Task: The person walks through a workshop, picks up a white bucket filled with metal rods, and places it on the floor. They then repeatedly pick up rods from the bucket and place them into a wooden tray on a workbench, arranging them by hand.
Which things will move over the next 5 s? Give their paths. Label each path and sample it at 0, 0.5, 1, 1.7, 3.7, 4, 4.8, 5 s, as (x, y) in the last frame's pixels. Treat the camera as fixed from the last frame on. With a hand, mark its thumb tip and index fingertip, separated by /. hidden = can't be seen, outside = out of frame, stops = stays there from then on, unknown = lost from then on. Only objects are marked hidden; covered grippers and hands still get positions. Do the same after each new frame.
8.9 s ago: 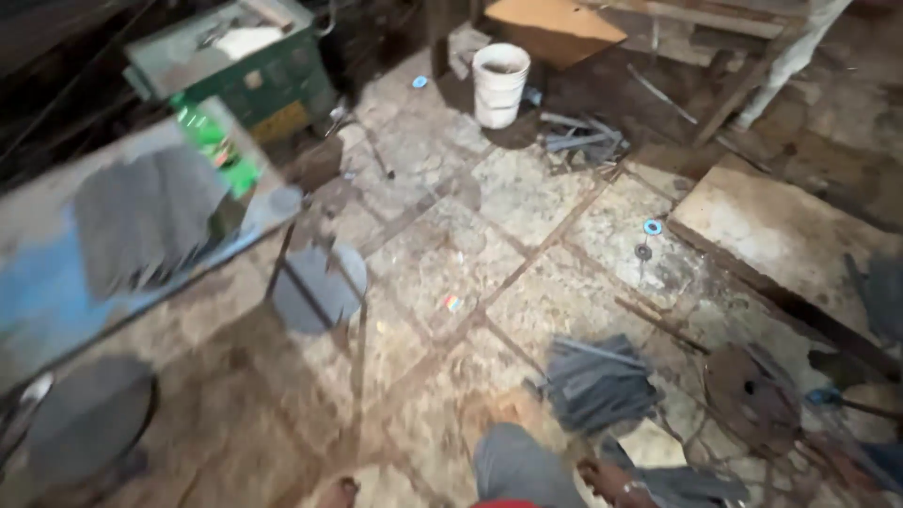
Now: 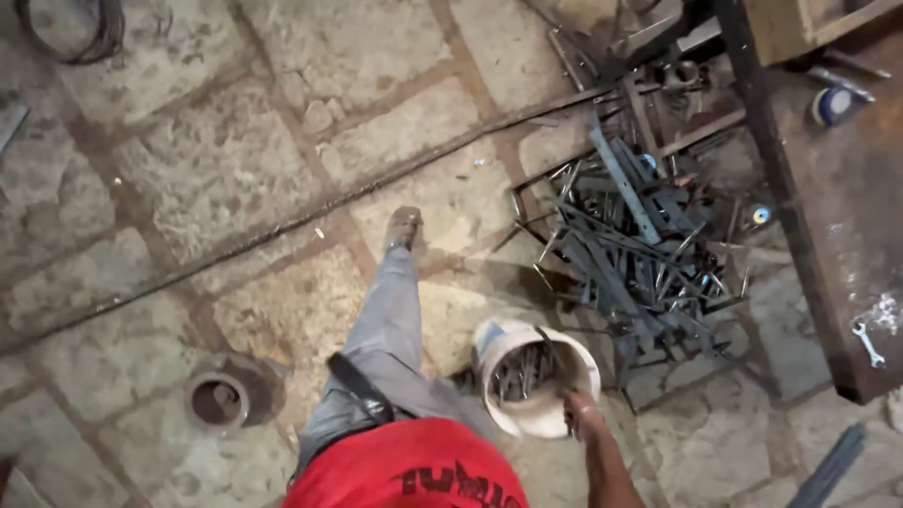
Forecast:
white plastic bucket: (536, 378) (481, 210) (460, 204) stops
square wooden tray: (825, 23) (825, 23) (825, 23) (825, 23) (825, 23) outside outside outside
bunch of metal rods: hidden hidden hidden hidden hidden (485, 194) (551, 70) outside
right hand: (561, 389)/(567, 399) (481, 228)/(479, 223) (525, 229)/(528, 226) (478, 206)/(482, 209) (481, 184)/(482, 190) (472, 171)/(472, 175) (533, 73)/(534, 82) outside/(617, 6)

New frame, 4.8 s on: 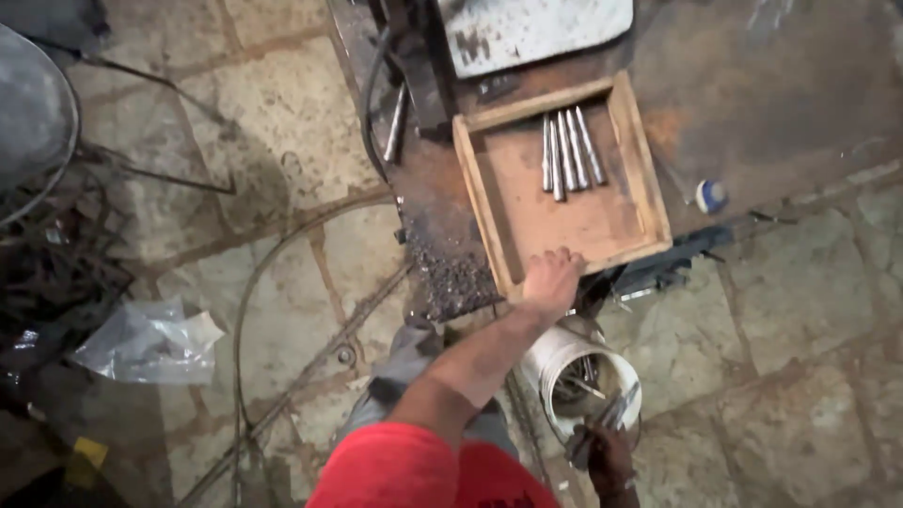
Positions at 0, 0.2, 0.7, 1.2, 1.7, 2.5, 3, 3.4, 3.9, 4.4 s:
bunch of metal rods: (604, 419) (600, 406) (462, 226) (460, 210) hidden hidden hidden hidden hidden hidden
left hand: (568, 274)/(572, 264) (572, 276)/(575, 266) (434, 233)/(438, 231) (446, 227)/(440, 219) (556, 338)/(551, 309) (562, 409)/(557, 404) (551, 410)/(547, 406) (545, 411)/(541, 407) (543, 405)/(539, 403) (554, 402)/(550, 401)
right hand: (595, 423)/(594, 414) (589, 413)/(593, 394) (459, 252)/(476, 229) (482, 322)/(493, 287) (583, 452)/(593, 445) (571, 361)/(585, 356) (566, 359)/(583, 351) (552, 361)/(553, 361) (559, 357)/(560, 355) (569, 386)/(572, 386)

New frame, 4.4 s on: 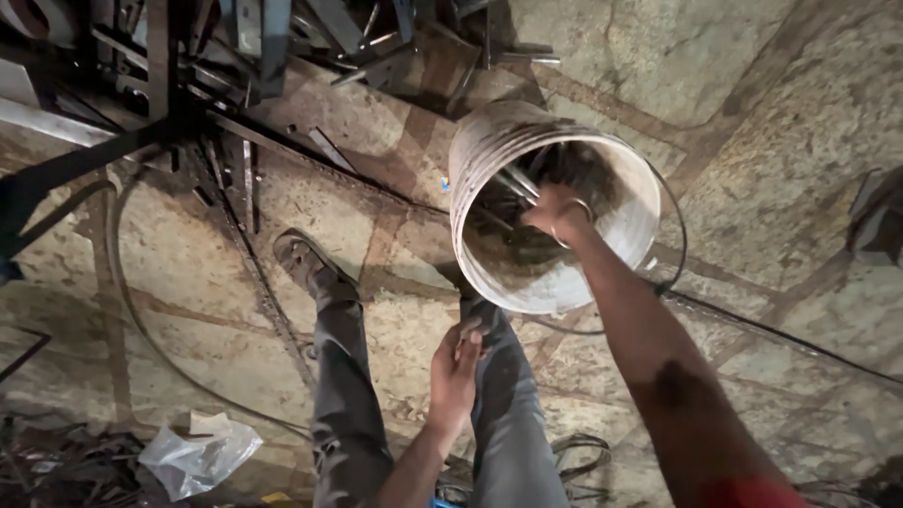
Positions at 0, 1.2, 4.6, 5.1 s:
bunch of metal rods: (525, 188) outside hidden hidden
left hand: (475, 336)/(480, 323) outside unknown
right hand: (530, 219)/(541, 208) outside (476, 217)/(475, 187) (473, 216)/(467, 194)

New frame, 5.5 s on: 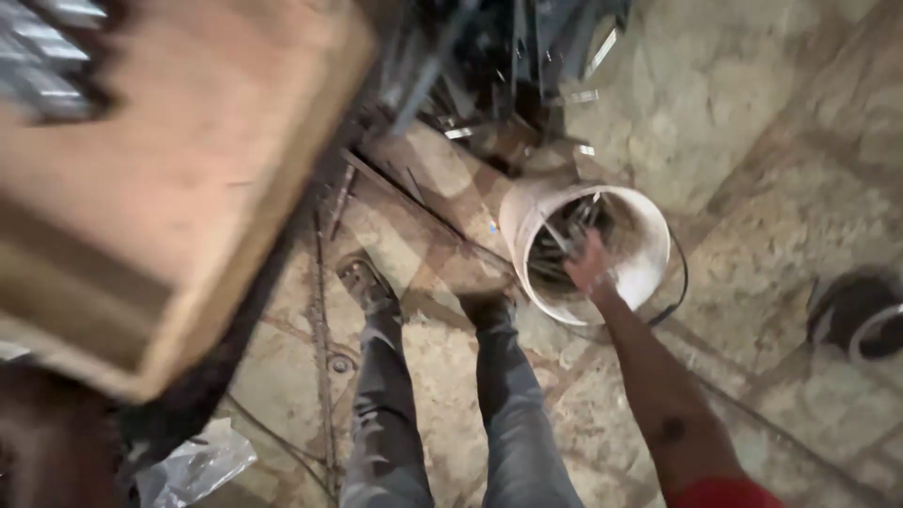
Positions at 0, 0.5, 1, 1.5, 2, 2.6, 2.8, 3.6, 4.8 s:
bunch of metal rods: (576, 243) (521, 429) (4, 315) stops
right hand: (562, 261)/(582, 227) (493, 425)/(521, 356) (55, 387)/outside (96, 397)/(34, 339) outside/(36, 480) outside outside outside unknown

